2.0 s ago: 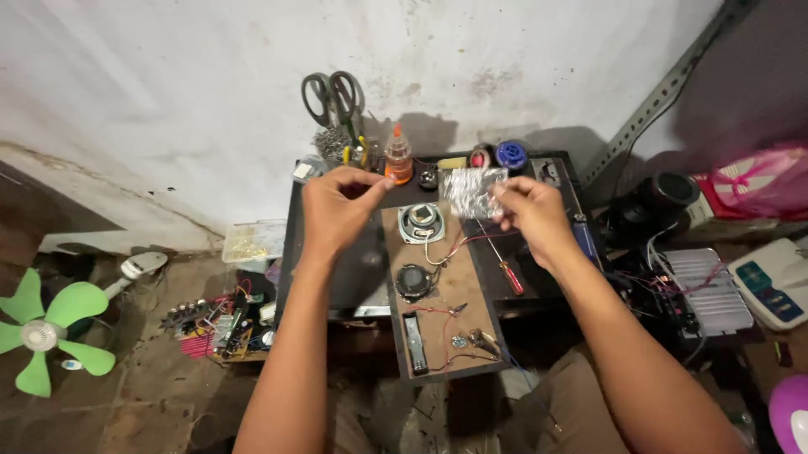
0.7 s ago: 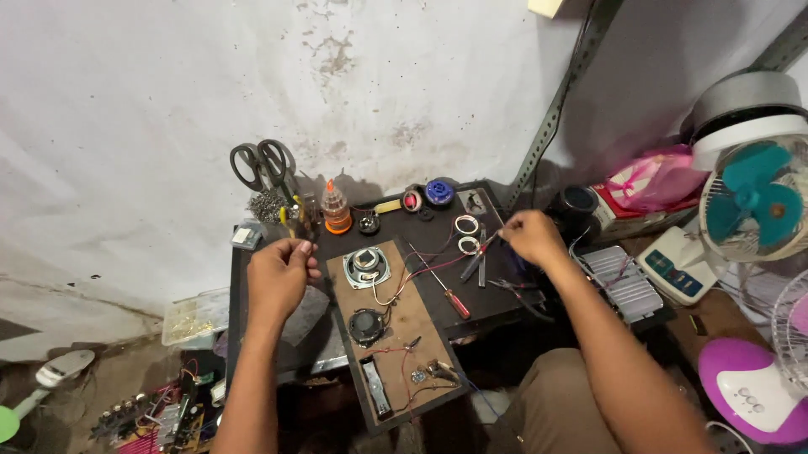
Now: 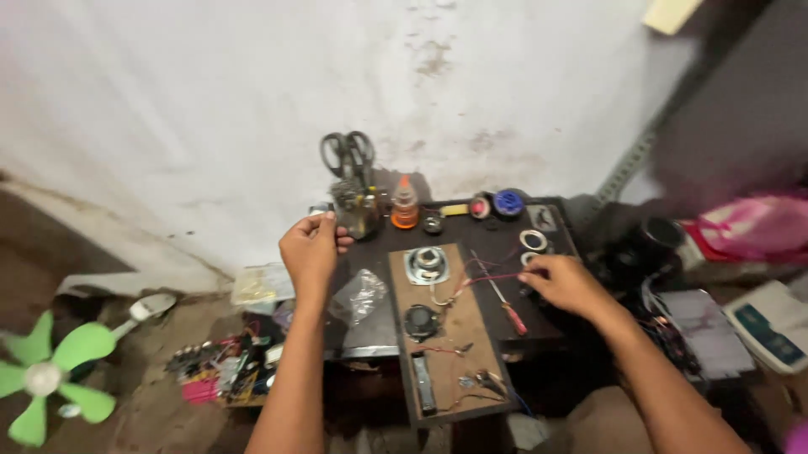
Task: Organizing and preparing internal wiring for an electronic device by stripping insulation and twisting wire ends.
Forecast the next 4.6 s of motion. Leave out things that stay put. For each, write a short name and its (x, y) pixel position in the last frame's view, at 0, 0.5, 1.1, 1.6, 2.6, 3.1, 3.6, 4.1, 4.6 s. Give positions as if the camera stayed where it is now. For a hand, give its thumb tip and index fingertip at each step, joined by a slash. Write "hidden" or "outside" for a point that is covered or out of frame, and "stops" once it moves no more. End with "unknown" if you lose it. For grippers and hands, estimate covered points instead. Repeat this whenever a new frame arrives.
black and red handled pliers: (567, 318) (567, 318) (567, 318) (567, 318) (570, 287) (468, 270) (461, 280) stops
left hand: (330, 216)/(335, 220) (306, 220)/(312, 223) (307, 221)/(313, 220) (298, 226)/(307, 231) (373, 238)/(378, 233) (423, 246)/(424, 241) (434, 243)/(433, 242) (438, 250)/(438, 245) (430, 243)/(431, 240)
right hand: (524, 278)/(521, 273) (445, 231)/(444, 226) (329, 159)/(325, 162) (367, 170)/(357, 162) (580, 327)/(562, 303) (463, 289)/(461, 269) (454, 292)/(451, 271) stops

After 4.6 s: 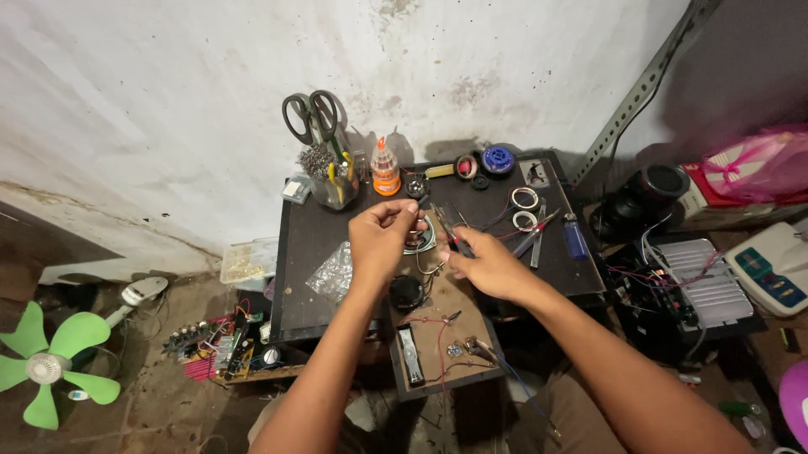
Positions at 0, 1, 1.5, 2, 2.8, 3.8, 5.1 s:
black heat-shrink tube: (420, 213) (430, 221) (432, 224) (433, 227) (428, 223) hidden (350, 255)
left hand: (415, 208)/(417, 203) (430, 222)/(433, 218) (430, 224)/(432, 221) (432, 227)/(434, 225) (431, 228)/(435, 231) (359, 249)/(354, 241) (436, 235)/(430, 236)
right hand: (438, 255)/(435, 240) (437, 242)/(438, 229) (440, 247)/(436, 227) (438, 245)/(438, 236) (452, 240)/(464, 241) (464, 243)/(479, 236) (500, 249)/(509, 234)

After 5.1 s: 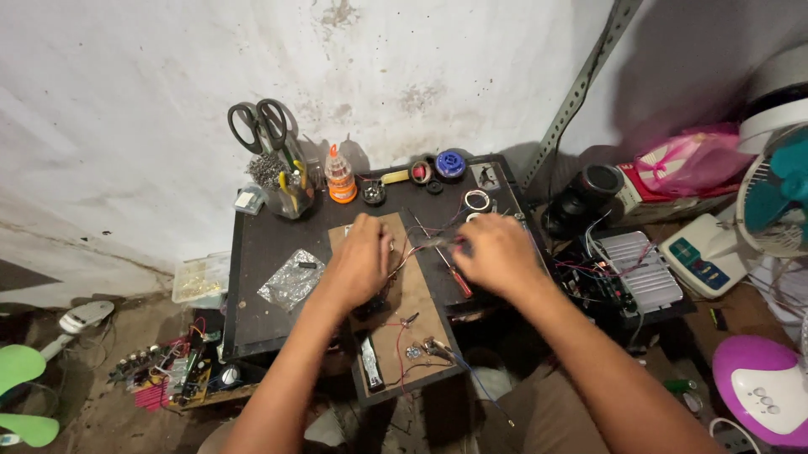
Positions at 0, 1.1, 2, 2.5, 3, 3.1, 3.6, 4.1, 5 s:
thin red wire: (427, 247) (447, 243) (445, 240) (437, 242) (430, 241) (432, 238) (440, 225) (446, 209) (459, 202)
left hand: (389, 239)/(385, 241) (408, 232)/(413, 234) (423, 259)/(409, 216) (418, 255)/(414, 247) (415, 249)/(413, 248) (415, 250)/(414, 249) (430, 243)/(428, 239) (440, 222)/(448, 221) (440, 200)/(458, 193)
right hand: (453, 250)/(461, 236) (488, 246)/(486, 234) (467, 244)/(466, 242) (456, 237)/(455, 239) (444, 232)/(443, 233) (446, 228)/(445, 228) (452, 205)/(452, 202) (455, 202)/(455, 194) (472, 207)/(474, 196)

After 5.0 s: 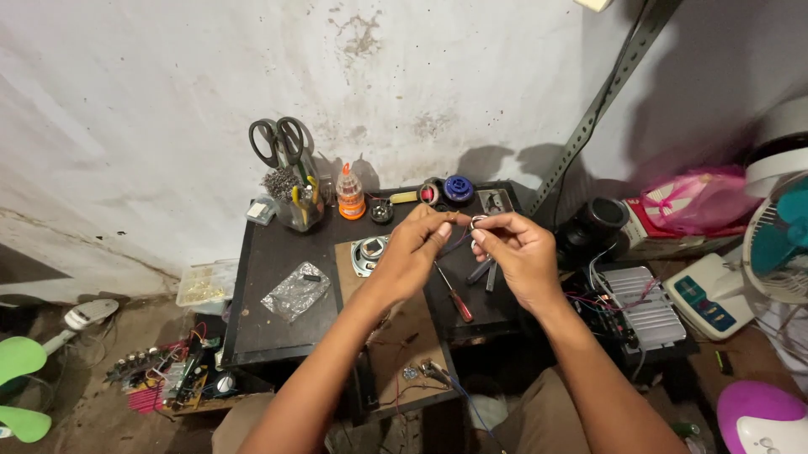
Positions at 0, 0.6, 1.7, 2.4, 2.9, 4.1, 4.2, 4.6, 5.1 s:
short black heat-shrink sleeve: (462, 223) (465, 228) (471, 233) (473, 237) stops
left hand: (446, 224)/(464, 219) (459, 234)/(469, 227) (466, 235)/(476, 229) (466, 238)/(475, 233) (466, 241)/(473, 235) (464, 236)/(471, 230) (465, 237)/(471, 231) (468, 241)/(470, 235) (462, 245)/(463, 243)

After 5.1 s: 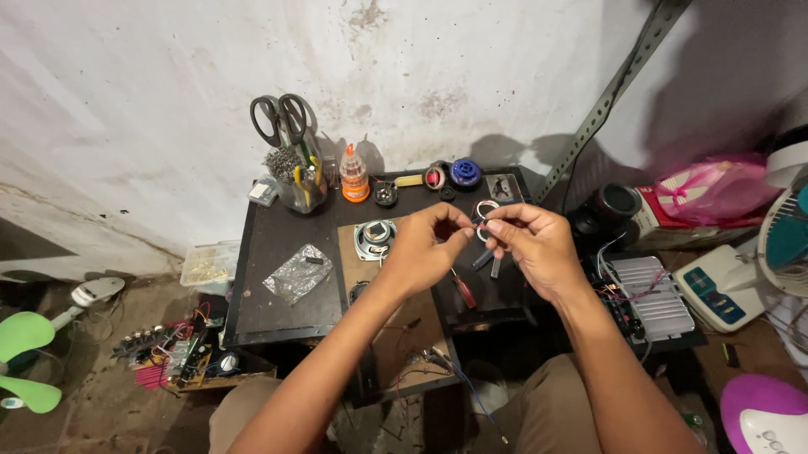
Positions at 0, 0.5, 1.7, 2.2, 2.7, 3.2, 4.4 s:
thin red wire: (473, 226) (468, 231) (466, 229) (468, 228) (464, 234) (468, 237) (438, 251)
short black heat-shrink sleeve: (476, 226) (477, 230) (476, 225) (476, 227) (432, 246) (433, 249) hidden
left hand: (468, 230)/(470, 228) (470, 234)/(471, 232) (471, 233)/(473, 212) (478, 233)/(480, 225) (431, 247)/(433, 243) (424, 260)/(428, 255) (431, 260)/(432, 258)
right hand: (490, 223)/(488, 216) (489, 227)/(487, 219) (488, 226)/(486, 216) (487, 223)/(486, 216) (505, 212)/(505, 205) (517, 212)/(518, 206) (443, 255)/(440, 252)

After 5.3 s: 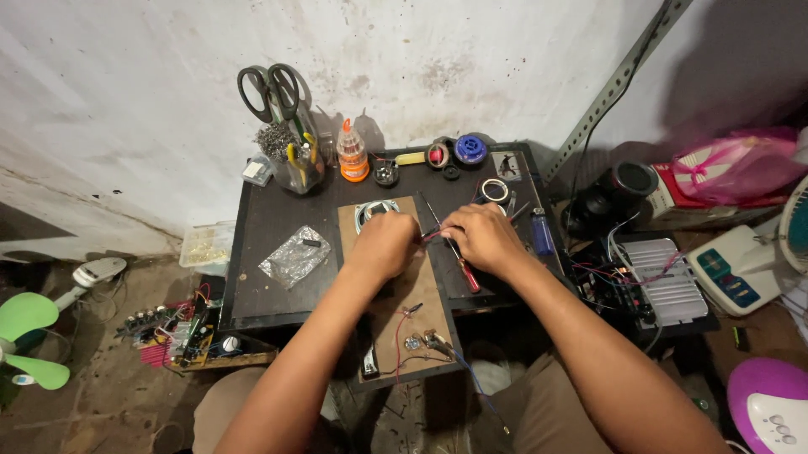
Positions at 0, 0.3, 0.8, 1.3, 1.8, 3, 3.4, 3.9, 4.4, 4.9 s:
thin red wire: (432, 235) (430, 234) (431, 228) (425, 225) (425, 231) (424, 231) (429, 228) (434, 221) (448, 216) (452, 219)
short black heat-shrink sleeve: (422, 240) (420, 239) (423, 236) (426, 233) (430, 229) (429, 232) (431, 232) (433, 230) (435, 228) (436, 225)
left hand: (415, 246)/(416, 245) (416, 250)/(414, 244) (424, 236)/(420, 232) (418, 225)/(412, 222) (415, 244)/(407, 226) (420, 249)/(410, 237) (415, 246)/(412, 237) (429, 227)/(430, 230) stops
right hand: (443, 234)/(446, 232) (440, 230)/(441, 229) (438, 227)/(442, 227) (435, 215)/(441, 219) (434, 214)/(433, 218) (433, 217)/(435, 220) (439, 217)/(440, 220) (438, 219)/(436, 220) (451, 200)/(446, 204) (464, 222)/(461, 220)

